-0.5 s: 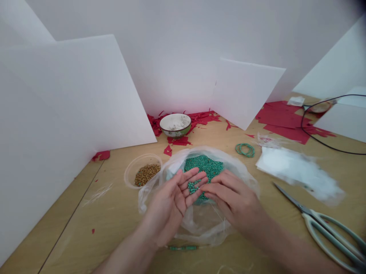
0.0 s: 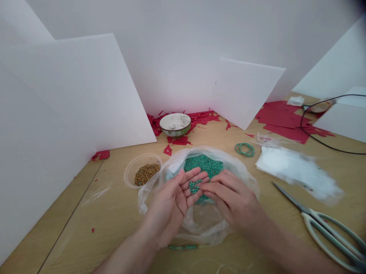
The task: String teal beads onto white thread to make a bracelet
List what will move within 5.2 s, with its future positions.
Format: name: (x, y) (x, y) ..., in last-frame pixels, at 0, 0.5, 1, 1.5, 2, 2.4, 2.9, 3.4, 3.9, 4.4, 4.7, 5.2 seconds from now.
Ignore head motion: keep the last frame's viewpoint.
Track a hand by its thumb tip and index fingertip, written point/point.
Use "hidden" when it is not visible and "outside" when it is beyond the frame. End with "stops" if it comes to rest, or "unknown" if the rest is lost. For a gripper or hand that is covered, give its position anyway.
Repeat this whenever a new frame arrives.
white thread strung with teal beads: (192, 247) (192, 247) (193, 248) (196, 246) (196, 246) (196, 246) (196, 249) (194, 246) (196, 224) (202, 231) (206, 228) (209, 222)
thin beading needle: (200, 188) (206, 180) (208, 183) (208, 182) (209, 184) (209, 185) (204, 184) (173, 151) (148, 128) (164, 145) (227, 187) (232, 193)
left hand: (185, 170)/(199, 169) (195, 169)/(206, 166) (203, 177)/(204, 182) (201, 177)/(200, 183) (201, 178)/(200, 184) (204, 181)/(203, 187) (200, 179)/(199, 185) (168, 144)/(166, 151) (140, 118)/(144, 129) (160, 132)/(162, 146) (228, 174)/(223, 186) (203, 178)/(205, 182)
right hand: (210, 191)/(200, 192) (211, 184)/(209, 179) (211, 185)/(214, 178) (215, 188)/(217, 186) (215, 192)/(217, 187) (215, 193)/(215, 188) (209, 188)/(210, 190) (202, 196)/(202, 198) (194, 205)/(196, 205) (203, 217)/(200, 217) (233, 179)/(218, 184) (238, 188)/(234, 195)

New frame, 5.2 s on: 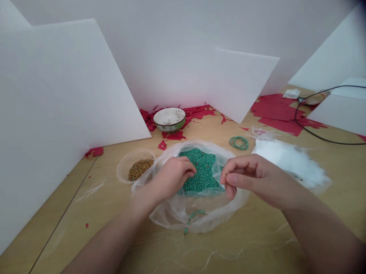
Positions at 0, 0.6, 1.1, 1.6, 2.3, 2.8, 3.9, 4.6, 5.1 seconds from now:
white thread strung with teal beads: (198, 212) (197, 209) (197, 212) (198, 211) (198, 212) (198, 192) (200, 179) (200, 178) (207, 233)
thin beading needle: (221, 183) (212, 183) (197, 178) (198, 178) (205, 170) (254, 147) hidden hidden hidden
left hand: (196, 172)/(198, 175) (194, 174)/(196, 179) (197, 167)/(197, 170) (197, 168)/(199, 171) (206, 170)/(206, 173) (206, 175)/(209, 180) (201, 180)/(198, 182) (199, 182)/(197, 185) unknown
right hand: (226, 179)/(223, 185) (209, 178)/(209, 185) (198, 177)/(196, 181) (197, 176)/(196, 181) (207, 168)/(206, 169) (256, 141)/(260, 143) (221, 173)/(221, 168) (232, 175)/(230, 174) (215, 193)/(209, 192)

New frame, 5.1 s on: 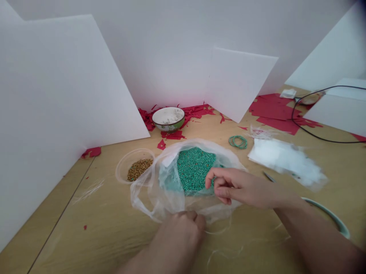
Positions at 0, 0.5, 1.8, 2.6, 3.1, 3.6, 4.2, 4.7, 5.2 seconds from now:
white thread strung with teal beads: (209, 232) (199, 237) stops
thin beading needle: hidden (213, 174) (198, 171) (198, 173) (197, 174) (200, 171) (197, 173) stops
right hand: (216, 192)/(210, 192) (214, 171)/(213, 174) (208, 174)/(202, 176) (205, 177)/(201, 181) (205, 177)/(200, 180) (206, 172)/(199, 171) (208, 176)/(200, 173) stops

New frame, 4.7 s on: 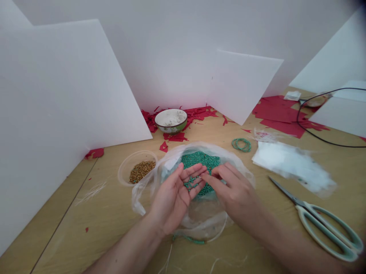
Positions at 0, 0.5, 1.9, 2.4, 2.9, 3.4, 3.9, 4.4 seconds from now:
right hand: (212, 180)/(203, 176) (210, 181)/(202, 177) (209, 181)/(198, 176) (209, 182)/(199, 178) (210, 183)/(199, 178) (210, 183)/(197, 175) (210, 180)/(200, 180) (209, 185)/(198, 182)

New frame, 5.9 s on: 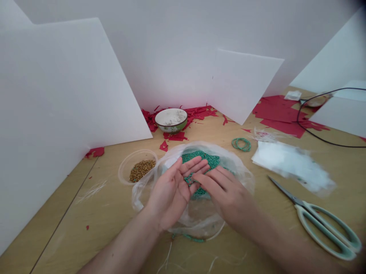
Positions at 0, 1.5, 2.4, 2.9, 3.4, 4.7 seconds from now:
thin beading needle: (192, 179) (196, 181) (199, 173) (205, 172) (205, 173) (207, 177)
left hand: (183, 158)/(201, 157) (181, 155)/(198, 155) (187, 154)/(203, 154) (202, 168)/(203, 170) (201, 167)/(200, 172) (205, 172)/(204, 179)
right hand: (205, 186)/(195, 179) (206, 183)/(198, 183) (205, 179)/(198, 171) (208, 177)/(211, 167) (213, 179)/(214, 179) (212, 180)/(211, 181)

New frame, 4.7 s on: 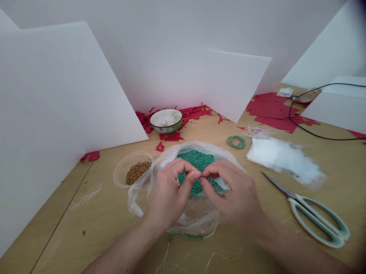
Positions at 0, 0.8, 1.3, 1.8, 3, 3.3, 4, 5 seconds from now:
white thread strung with teal beads: (196, 238) (189, 218) (184, 218) (193, 214) (190, 218) (191, 218) (189, 219) (201, 195)
thin beading needle: (201, 176) (160, 134) (181, 145) (218, 180) (198, 173) (198, 173) (207, 170) hidden
left hand: (198, 171)/(198, 178) (153, 123)/(154, 135) (178, 135)/(176, 146) (210, 158)/(211, 163) (199, 164)/(202, 170) (201, 164)/(203, 172) (210, 172)/(210, 178) (207, 178)/(206, 183)
right hand: (206, 178)/(204, 179) (188, 199)/(189, 200) (198, 186)/(193, 186) (223, 174)/(217, 182) (199, 176)/(195, 180) (200, 174)/(198, 182) (211, 164)/(210, 169) (279, 128)/(279, 137)

